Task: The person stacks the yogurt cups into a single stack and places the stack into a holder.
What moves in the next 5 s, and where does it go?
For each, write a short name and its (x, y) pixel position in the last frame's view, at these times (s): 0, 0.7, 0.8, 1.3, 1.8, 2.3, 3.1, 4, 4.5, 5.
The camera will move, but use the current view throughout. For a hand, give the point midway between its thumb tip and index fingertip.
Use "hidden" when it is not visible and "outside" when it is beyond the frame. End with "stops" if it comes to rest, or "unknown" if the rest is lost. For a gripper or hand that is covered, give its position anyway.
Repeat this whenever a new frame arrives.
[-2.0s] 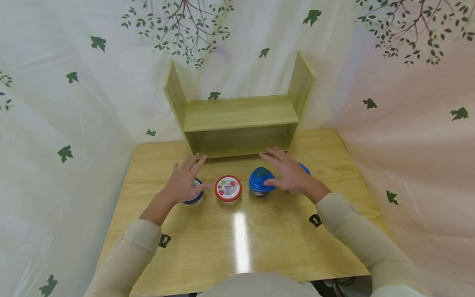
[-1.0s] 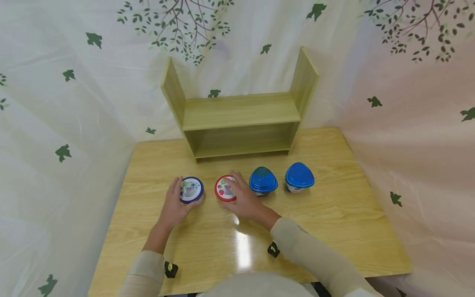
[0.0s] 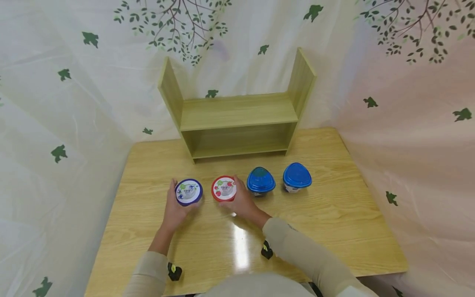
yogurt cup with round dark blue rimmed lid: (189, 194) (192, 194) (193, 194) (193, 194) (194, 199) (193, 203) (197, 201) stops
yogurt cup with round red rimmed lid: (224, 190) (221, 188) (221, 186) (213, 179) (201, 180) (190, 184) (193, 186) stops
left hand: (186, 192) (192, 194) (193, 194) (195, 194) stops
right hand: (227, 188) (223, 186) (222, 185) (214, 178) (202, 179) (191, 182) (209, 178) (260, 177) stops

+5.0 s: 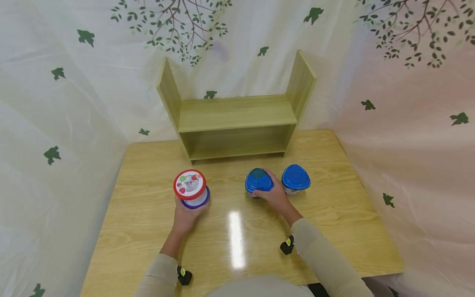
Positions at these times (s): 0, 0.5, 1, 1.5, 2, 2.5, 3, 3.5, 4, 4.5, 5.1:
yogurt cup with green-marked blue triangular lid: (258, 182) (255, 178) (245, 167) (230, 160) (202, 162) (184, 170) stops
right hand: (259, 179) (255, 174) (245, 162) (230, 154) (202, 156) (185, 163) (182, 165) (190, 162) (252, 155) (294, 169) (297, 174)

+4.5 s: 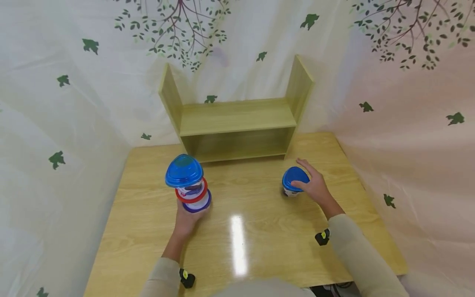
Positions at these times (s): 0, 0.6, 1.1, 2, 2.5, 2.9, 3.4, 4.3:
yogurt cup with plain blue triangular lid: (295, 181) (296, 181) (297, 182) (296, 181) (279, 170) (262, 159) (241, 149) (181, 146)
right hand: (294, 171) (298, 176) (298, 177) (298, 177) (280, 164) (263, 152) (242, 141) (181, 134)

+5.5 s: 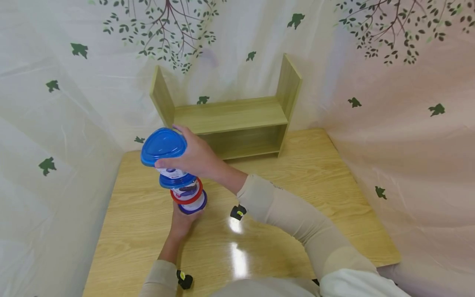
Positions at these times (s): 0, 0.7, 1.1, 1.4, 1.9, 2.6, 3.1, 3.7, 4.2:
yogurt cup with round dark blue rimmed lid: (193, 210) (193, 209) (193, 210) (192, 210) (193, 209) (197, 206) (208, 198) (215, 182) (219, 169)
yogurt cup with round red rimmed lid: (189, 199) (189, 198) (188, 199) (188, 199) (188, 199) (192, 196) (204, 188) (212, 170) (215, 154)
yogurt cup with green-marked blue triangular lid: (181, 183) (182, 183) (182, 183) (182, 183) (181, 183) (186, 180) (198, 171) (207, 150) (210, 131)
yogurt cup with plain blue triangular lid: (166, 152) (167, 152) (168, 152) (167, 152) (167, 153) (173, 150) (187, 137) (198, 111) (199, 85)
left hand: (193, 196) (193, 197) (193, 197) (192, 198) (193, 198) (197, 194) (207, 188) (216, 170) (218, 159)
right hand: (167, 140) (257, 73) (298, 67) (292, 91) (283, 113) (283, 116) stops

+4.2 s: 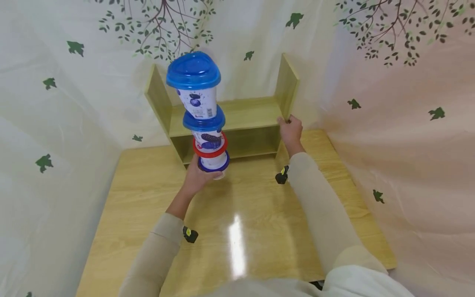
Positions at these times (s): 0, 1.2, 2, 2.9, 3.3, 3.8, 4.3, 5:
yogurt cup with round dark blue rimmed lid: (215, 169) (214, 141) (218, 127) (229, 119) (230, 118) (229, 112) stops
yogurt cup with round red rimmed lid: (212, 154) (209, 121) (213, 106) (225, 97) (227, 97) (227, 91) stops
yogurt cup with green-marked blue triangular lid: (206, 131) (202, 87) (207, 69) (222, 64) (225, 64) (225, 57) stops
yogurt cup with plain blue triangular lid: (196, 84) (187, 25) (196, 8) (215, 5) (221, 6) (222, 3) stops
left hand: (215, 159) (212, 129) (217, 114) (228, 106) (230, 106) (229, 100) stops

